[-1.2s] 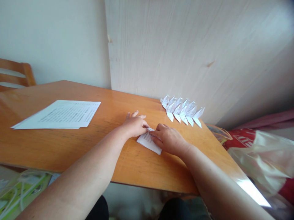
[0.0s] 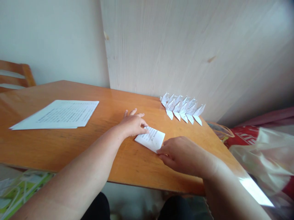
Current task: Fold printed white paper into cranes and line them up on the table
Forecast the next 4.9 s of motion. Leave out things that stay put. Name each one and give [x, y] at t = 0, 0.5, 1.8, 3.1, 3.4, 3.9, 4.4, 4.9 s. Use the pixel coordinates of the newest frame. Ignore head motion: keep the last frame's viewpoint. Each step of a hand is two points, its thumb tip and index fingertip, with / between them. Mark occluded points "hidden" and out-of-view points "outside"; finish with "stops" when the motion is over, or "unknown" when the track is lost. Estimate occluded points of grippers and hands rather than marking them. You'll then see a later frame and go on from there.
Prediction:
left hand: [150, 133]/[148, 128] [143, 129]/[146, 128] [145, 129]/[148, 128] [144, 131]/[146, 127] [144, 132]/[146, 126] [150, 126]/[151, 121] [155, 118]/[151, 123] [155, 117]/[151, 122]
right hand: [162, 155]/[166, 160] [152, 128]/[150, 130] unknown

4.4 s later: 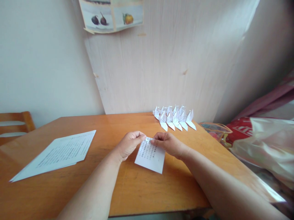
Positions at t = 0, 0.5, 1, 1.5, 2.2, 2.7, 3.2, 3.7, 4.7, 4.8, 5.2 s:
folded printed white paper square: [151, 155] [150, 152] [145, 141] [148, 141] [145, 137] [139, 133] [145, 135] [149, 131] [148, 131] [147, 131] [153, 138]
left hand: [147, 136]/[145, 141] [148, 136]/[145, 140] [140, 130]/[138, 133] [141, 130]/[139, 133] [140, 129]/[141, 129] [134, 128]/[133, 128] [135, 127]/[134, 130] [136, 126]/[141, 130] [137, 128]/[141, 129] [137, 127]/[141, 129] [143, 131]/[145, 134]
right hand: [151, 142]/[154, 145] [152, 138]/[155, 144] [159, 128]/[159, 135] [151, 145]/[147, 139] [152, 142]/[155, 145] [159, 136]/[158, 134] [156, 137]/[153, 138] [158, 133]/[158, 136] [157, 133]/[157, 136] [157, 133]/[157, 137] [159, 130]/[156, 127]

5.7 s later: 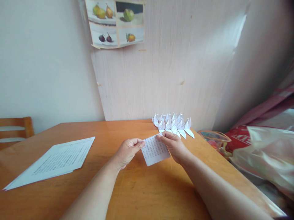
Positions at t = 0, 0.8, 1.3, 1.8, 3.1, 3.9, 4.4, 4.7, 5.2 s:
folded printed white paper square: [155, 150] [152, 151] [146, 144] [148, 151] [147, 160] [149, 159] stops
left hand: [146, 142]/[149, 144] [143, 140]/[144, 145] [137, 138]/[137, 141] [139, 142]/[138, 143] [145, 171]/[146, 165] [146, 163]/[142, 167] [147, 160]/[141, 166] [147, 159]/[140, 166] [145, 158]/[140, 164]
right hand: [158, 136]/[159, 141] [159, 136]/[161, 142] [161, 134]/[159, 137] [148, 160]/[147, 147] [148, 170]/[142, 165] [161, 154]/[157, 152] [161, 154]/[157, 152] [162, 157]/[158, 155] [163, 156]/[158, 154]

